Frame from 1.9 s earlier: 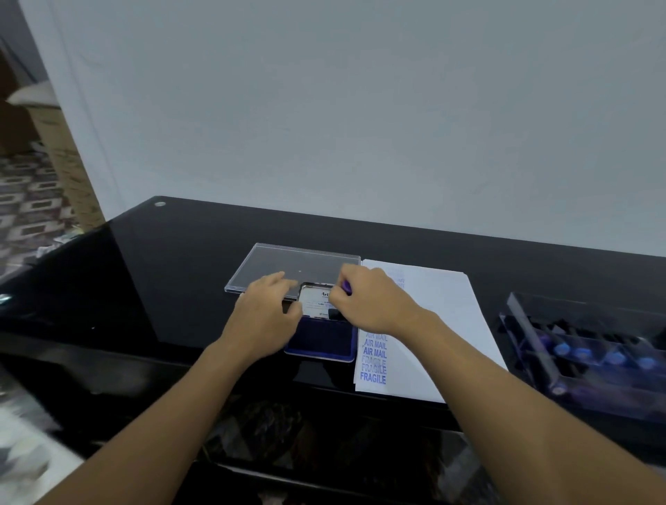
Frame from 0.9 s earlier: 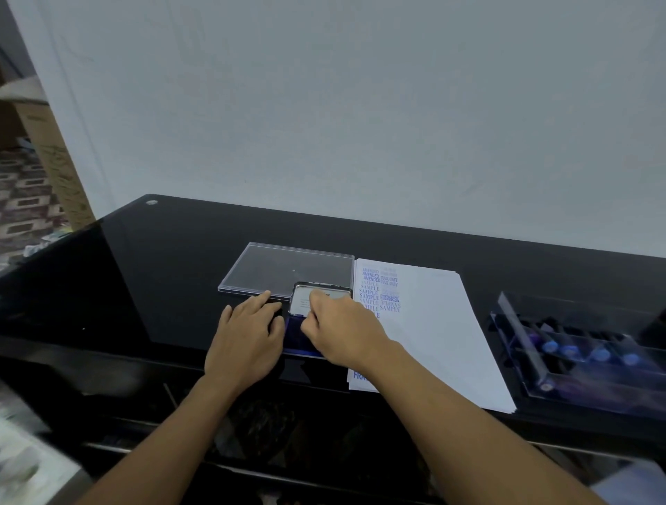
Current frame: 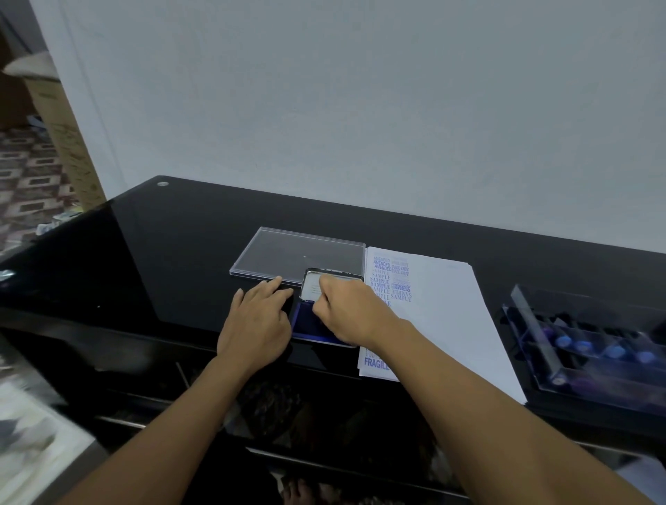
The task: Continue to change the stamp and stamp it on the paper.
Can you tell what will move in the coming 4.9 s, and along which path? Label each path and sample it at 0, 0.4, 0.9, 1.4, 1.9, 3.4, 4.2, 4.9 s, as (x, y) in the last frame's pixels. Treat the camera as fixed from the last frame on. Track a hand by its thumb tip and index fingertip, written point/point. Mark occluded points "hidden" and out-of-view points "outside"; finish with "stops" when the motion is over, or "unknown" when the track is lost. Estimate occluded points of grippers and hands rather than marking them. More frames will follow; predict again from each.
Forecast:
rubber stamp with purple handle: hidden hidden hidden hidden hidden hidden (411, 284) (399, 296)
left hand: (275, 306)/(288, 282) (277, 307)/(289, 283) (276, 307)/(289, 284) (277, 308)/(289, 285) (278, 307)/(289, 284) (299, 273)/(310, 256) (377, 263)/(380, 252) (376, 284)/(368, 279)
right hand: (323, 297)/(333, 302) (324, 304)/(336, 308) (324, 305)/(336, 309) (325, 300)/(336, 306) (324, 296)/(334, 303) (324, 295)/(336, 301) (409, 266)/(418, 274) (400, 277)/(410, 284)

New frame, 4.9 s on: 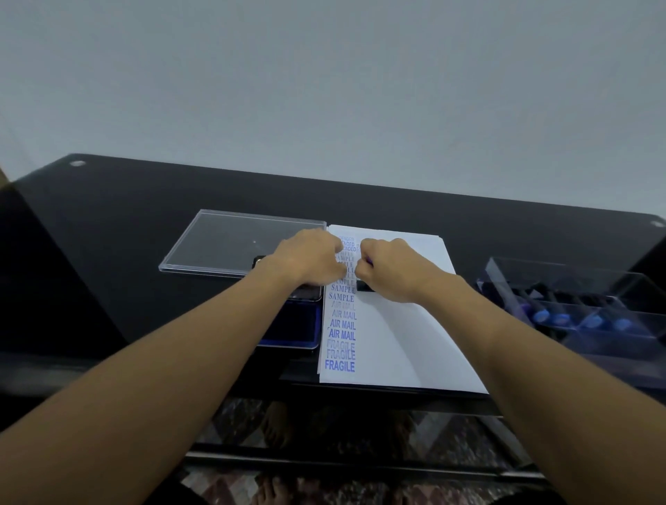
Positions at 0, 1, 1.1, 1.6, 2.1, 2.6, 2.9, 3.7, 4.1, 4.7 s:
rubber stamp with purple handle: (364, 281) (362, 285) (363, 285) (363, 284) (363, 283) (363, 284) (364, 286) (425, 225) (432, 228) (473, 246)
left hand: (338, 268)/(330, 263) (341, 269)/(335, 260) (342, 268)/(334, 260) (341, 269)/(333, 261) (342, 269)/(333, 261) (343, 270)/(336, 260) (344, 265)/(343, 250) (345, 226)/(342, 202) (345, 227)/(343, 204) (376, 238)/(371, 211)
right hand: (364, 259)/(375, 267) (359, 263)/(371, 270) (359, 263)/(370, 271) (360, 261)/(371, 269) (359, 258)/(371, 267) (356, 261)/(369, 270) (355, 259)/(367, 267) (403, 198)/(421, 209) (406, 198)/(425, 208) (436, 214)/(447, 226)

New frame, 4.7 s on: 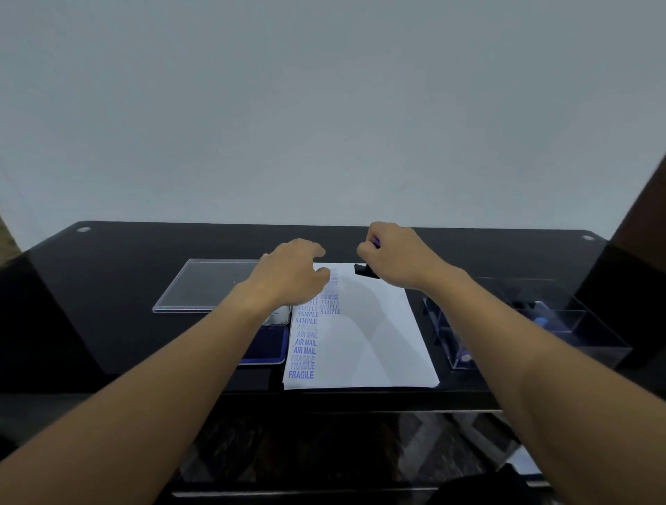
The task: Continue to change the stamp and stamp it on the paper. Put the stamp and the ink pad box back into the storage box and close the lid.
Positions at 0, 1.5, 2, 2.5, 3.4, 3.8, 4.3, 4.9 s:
rubber stamp with purple handle: (368, 264) hidden hidden hidden (561, 319) stops
Artline ink pad box: (270, 336) (270, 336) (270, 336) (270, 336) (270, 336) (254, 330) (252, 328) (251, 345)
left hand: (324, 268)/(322, 248) (486, 296)/(476, 282) (481, 286)/(472, 271) (420, 268)/(414, 248) (227, 288)/(222, 281) (224, 295)/(229, 304) (217, 291)/(231, 297) (197, 320)/(202, 326)
right hand: (365, 246)/(374, 254) (554, 298)/(556, 296) (550, 295)/(559, 293) (492, 266)/(489, 274) (308, 292)/(314, 299) (290, 292)/(289, 303) (291, 288)/(290, 304) (303, 312)/(296, 321)

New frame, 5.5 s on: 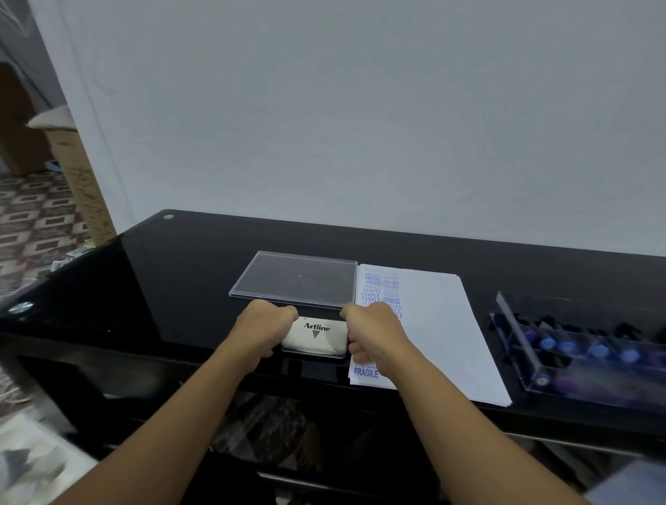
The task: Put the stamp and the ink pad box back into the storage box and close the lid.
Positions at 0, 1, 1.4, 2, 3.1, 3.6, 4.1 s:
Artline ink pad box: (315, 336) (378, 300) (500, 298) outside outside outside outside
left hand: (290, 315)/(286, 327) (349, 280)/(354, 285) (468, 275)/(467, 282) (647, 315)/(649, 320) outside outside outside
right hand: (349, 318)/(351, 323) (416, 287)/(408, 294) (539, 283)/(526, 294) outside outside outside outside

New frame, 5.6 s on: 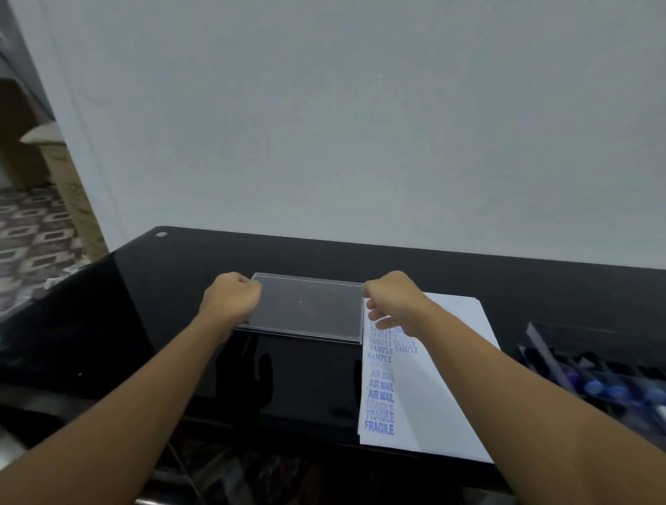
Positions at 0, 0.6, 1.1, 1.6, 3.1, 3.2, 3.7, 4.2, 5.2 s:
clear plastic lid: (304, 307) (298, 307) (292, 288) (315, 275) outside outside outside outside outside
left hand: (252, 287)/(256, 295) (232, 298)/(237, 307) (227, 289)/(226, 280) (238, 274)/(244, 270) (579, 343)/(598, 355) (581, 345)/(596, 357) (557, 353)/(574, 366) (560, 357)/(576, 368) (637, 380)/(586, 325)
right hand: (370, 294)/(368, 299) (360, 305)/(362, 296) (371, 296)/(364, 293) (396, 279)/(393, 285) outside outside outside outside outside

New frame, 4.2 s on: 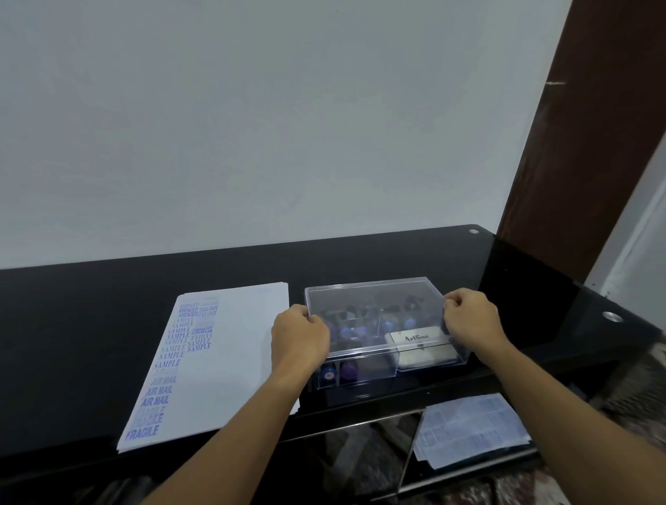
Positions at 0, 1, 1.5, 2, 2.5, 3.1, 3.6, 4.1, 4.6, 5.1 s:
clear plastic lid: (380, 313) (380, 318) (374, 312) (357, 276) (336, 240) (330, 230) stops
clear plastic storage box: (384, 338) (384, 338) (378, 337) (360, 301) (338, 260) (332, 246) stops
left hand: (307, 318)/(318, 324) (342, 322)/(319, 288) (354, 324)/(337, 303) (335, 285)/(322, 271) (318, 246)/(310, 240) (315, 235)/(307, 230) (317, 235)/(307, 230) (311, 225)/(293, 214) (249, 239)/(238, 221) (168, 305)/(159, 278)
right hand: (453, 299)/(442, 304) (443, 300)/(443, 285) (432, 318)/(430, 309) (406, 280)/(401, 276) (375, 240)/(374, 237) (368, 229)/(367, 227) (366, 228)/(365, 227) (367, 219)/(372, 217) (329, 235)/(328, 229) (274, 296)/(274, 284)

